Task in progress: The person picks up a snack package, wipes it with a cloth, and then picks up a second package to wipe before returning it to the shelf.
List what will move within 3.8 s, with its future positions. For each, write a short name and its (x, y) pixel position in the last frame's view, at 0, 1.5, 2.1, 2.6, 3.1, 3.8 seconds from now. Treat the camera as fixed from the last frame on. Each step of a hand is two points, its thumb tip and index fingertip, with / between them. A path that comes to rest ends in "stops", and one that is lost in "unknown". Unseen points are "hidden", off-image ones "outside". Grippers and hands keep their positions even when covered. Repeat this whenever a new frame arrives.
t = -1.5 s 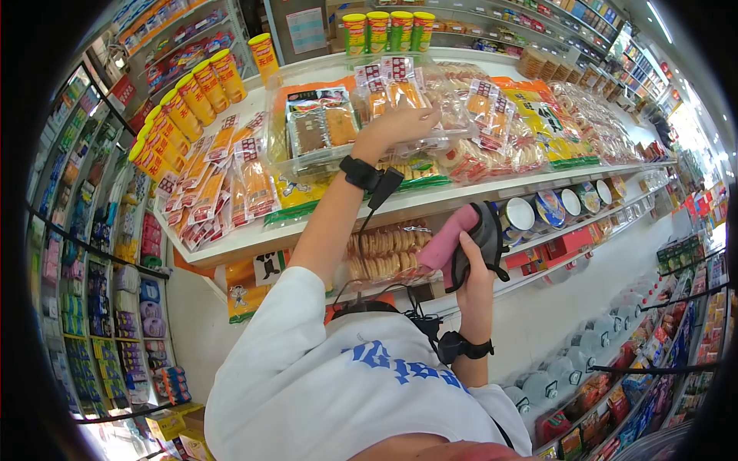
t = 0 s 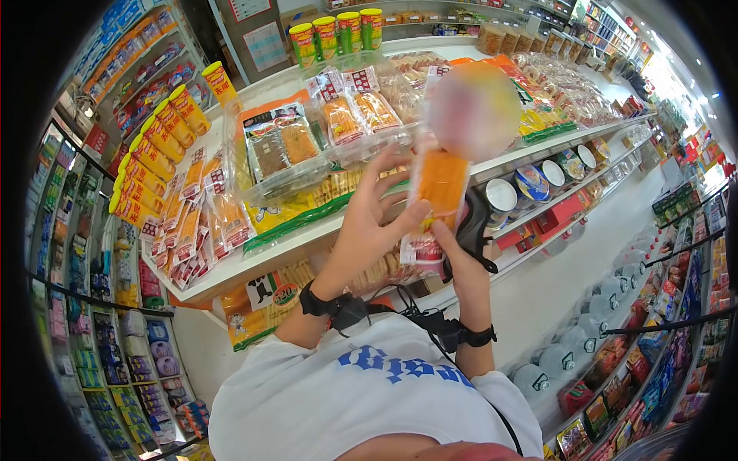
pink and black cloth: (473, 228) (432, 206) (441, 220) (433, 209) (412, 248) (468, 221)
orange snack stick pack with red label: (441, 184) (425, 158) (408, 149) (344, 163) (352, 180) (431, 190)
left hand: (420, 197)/(416, 168) (419, 192)/(436, 185) (385, 160)/(356, 123) (335, 146)/(377, 138) (345, 165)/(384, 147) (420, 225)/(439, 177)
right hand: (436, 227)/(439, 206) (421, 221)/(431, 173) (420, 211)/(434, 187) (414, 216)/(416, 195) (385, 248)/(395, 241) (470, 213)/(468, 189)

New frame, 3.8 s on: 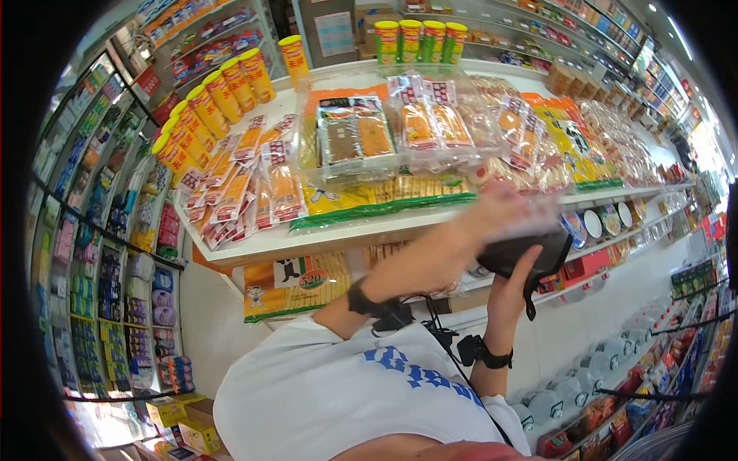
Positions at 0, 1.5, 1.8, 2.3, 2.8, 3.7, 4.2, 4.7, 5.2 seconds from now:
pink and black cloth: (525, 254) (580, 219) (574, 206) (538, 284) (537, 280) (535, 280) (527, 257) (484, 259) (495, 230)
orange snack stick pack with red label: (519, 219) (584, 155) (574, 152) stops
orange snack stick pack with red label: (447, 116) (447, 116) (447, 116) (447, 116) (447, 116) (444, 68) (488, 114) (464, 185) (489, 211)
left hand: (491, 248)/(522, 208) (397, 133)/(394, 119) (396, 139)/(379, 118) (380, 144)/(365, 111) (463, 129)/(447, 133) (447, 110)/(439, 93) (473, 140)/(463, 101) (485, 206)/(489, 175) (486, 236)/(517, 176)
right hand: (531, 247)/(530, 224) (592, 203)/(588, 204) (581, 192)/(579, 190) (547, 274)/(545, 268) (548, 272)/(551, 263) (552, 273)/(553, 263) (550, 254)/(538, 236) (466, 249)/(472, 232) (500, 229)/(514, 192)

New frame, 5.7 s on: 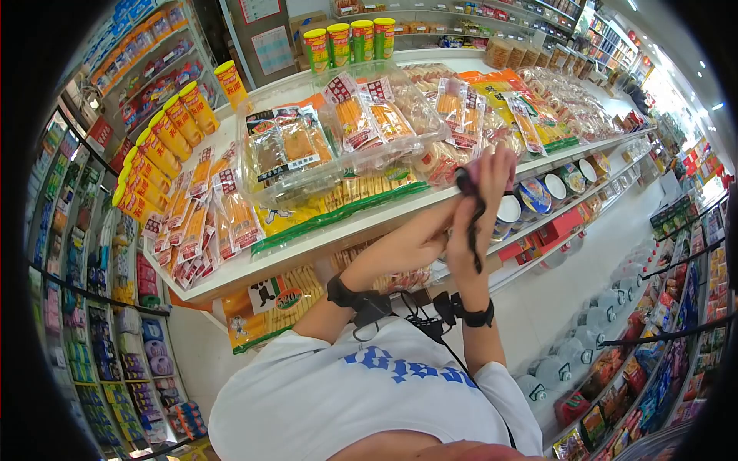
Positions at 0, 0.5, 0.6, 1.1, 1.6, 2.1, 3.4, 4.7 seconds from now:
pink and black cloth: (479, 184) (490, 187) (460, 183) (462, 216) (446, 212) (484, 196) (459, 216) (453, 240)
orange snack stick pack with red label: (464, 207) (450, 228) (443, 184) (413, 165) (456, 149) (470, 172) (429, 147) (393, 175)
left hand: (448, 245)/(470, 194) (463, 208)/(472, 183) (432, 169)/(448, 159) (391, 143)/(406, 133) (421, 181)/(433, 138) (464, 224)/(475, 181) (446, 168)/(439, 139) (413, 177)/(455, 148)
right hand: (465, 192)/(492, 153) (497, 186)/(483, 168) (443, 203)/(460, 164) (433, 221)/(441, 196) (416, 239)/(454, 180) (474, 226)/(476, 163) (476, 213)/(458, 181) (455, 232)/(444, 216)

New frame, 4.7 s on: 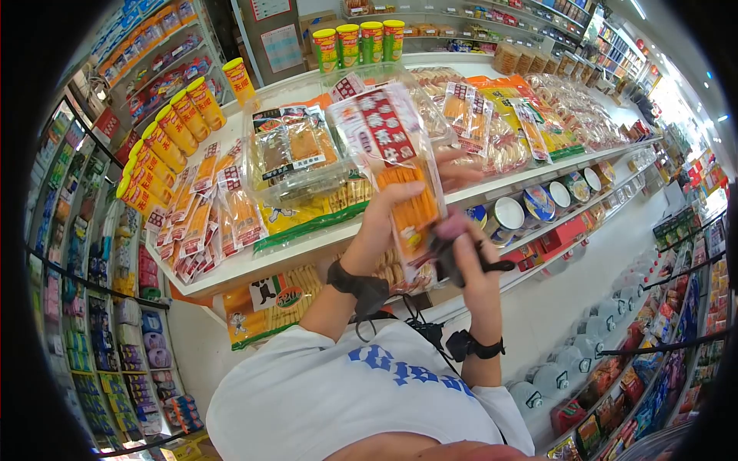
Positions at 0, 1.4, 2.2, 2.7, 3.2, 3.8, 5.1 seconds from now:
pink and black cloth: (455, 245) (451, 237) (452, 222) (429, 206) (487, 238) (542, 172) (527, 239)
orange snack stick pack with red label: (398, 179) (419, 178) (418, 168) (413, 160) (433, 170) (530, 118) (528, 125)
left hand: (418, 182)/(460, 154) (401, 147)/(453, 153) (404, 136)/(455, 147) (404, 146)/(448, 152) (432, 158)/(419, 134) (411, 141)/(410, 130) (403, 130)/(383, 150)
right hand: (457, 238)/(447, 222) (436, 241)/(441, 219) (436, 223)/(446, 207) (428, 226)/(439, 184) (465, 230)/(471, 214) (546, 151)/(544, 153) (536, 228)/(537, 222)

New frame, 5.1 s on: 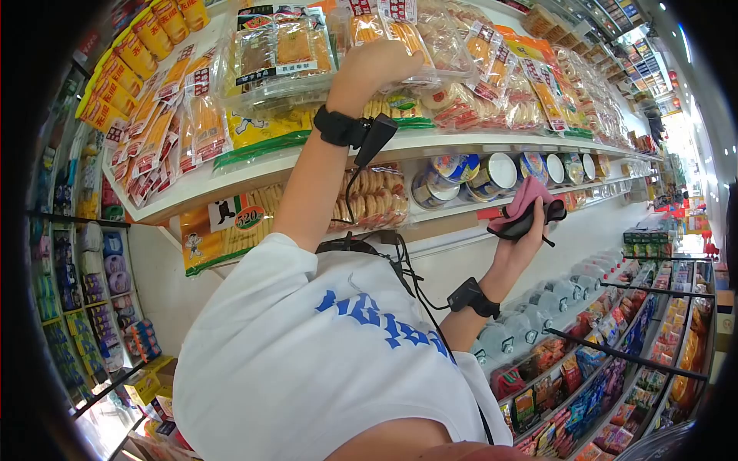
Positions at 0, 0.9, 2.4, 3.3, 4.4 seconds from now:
pink and black cloth: (527, 210) (500, 180) (520, 159) (497, 162) (507, 178)
orange snack stick pack with red label: (404, 32) (491, 116) (498, 117) (495, 127) (491, 124)
left hand: (419, 53)/(388, 70) (475, 176)/(498, 159) (502, 104)/(517, 107) (487, 103)/(511, 133) (506, 98)/(498, 64)
right hand: (539, 202)/(541, 196) (542, 176)/(512, 148) (502, 167)/(540, 135) (479, 170)/(499, 127) (492, 173)/(504, 154)

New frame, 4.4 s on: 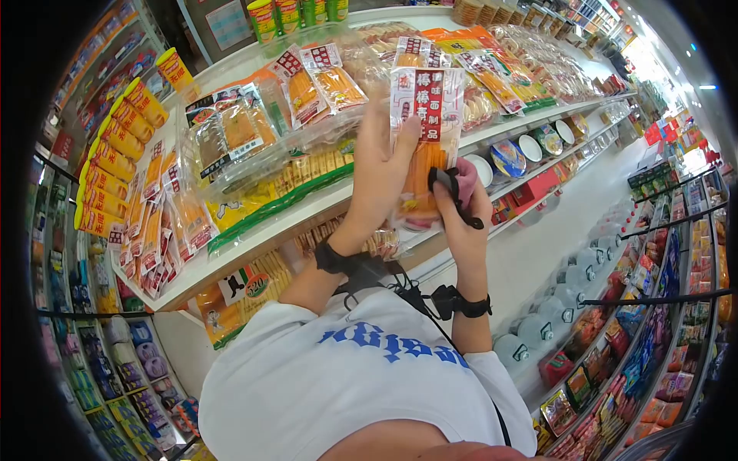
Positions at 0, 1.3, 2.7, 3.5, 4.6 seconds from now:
pink and black cloth: (455, 187) (480, 166) (442, 208) (489, 193) (487, 202)
orange snack stick pack with red label: (424, 141) (459, 166) (411, 104) (472, 105) (489, 78)
left hand: (416, 116)/(402, 84) (460, 174)/(468, 171) (415, 111)/(432, 121) (439, 134)/(436, 124) (356, 87)/(336, 112)
right hand: (439, 188)/(446, 164) (464, 174)/(475, 131) (435, 196)/(443, 165) (497, 170)/(493, 167) (504, 191)/(498, 180)

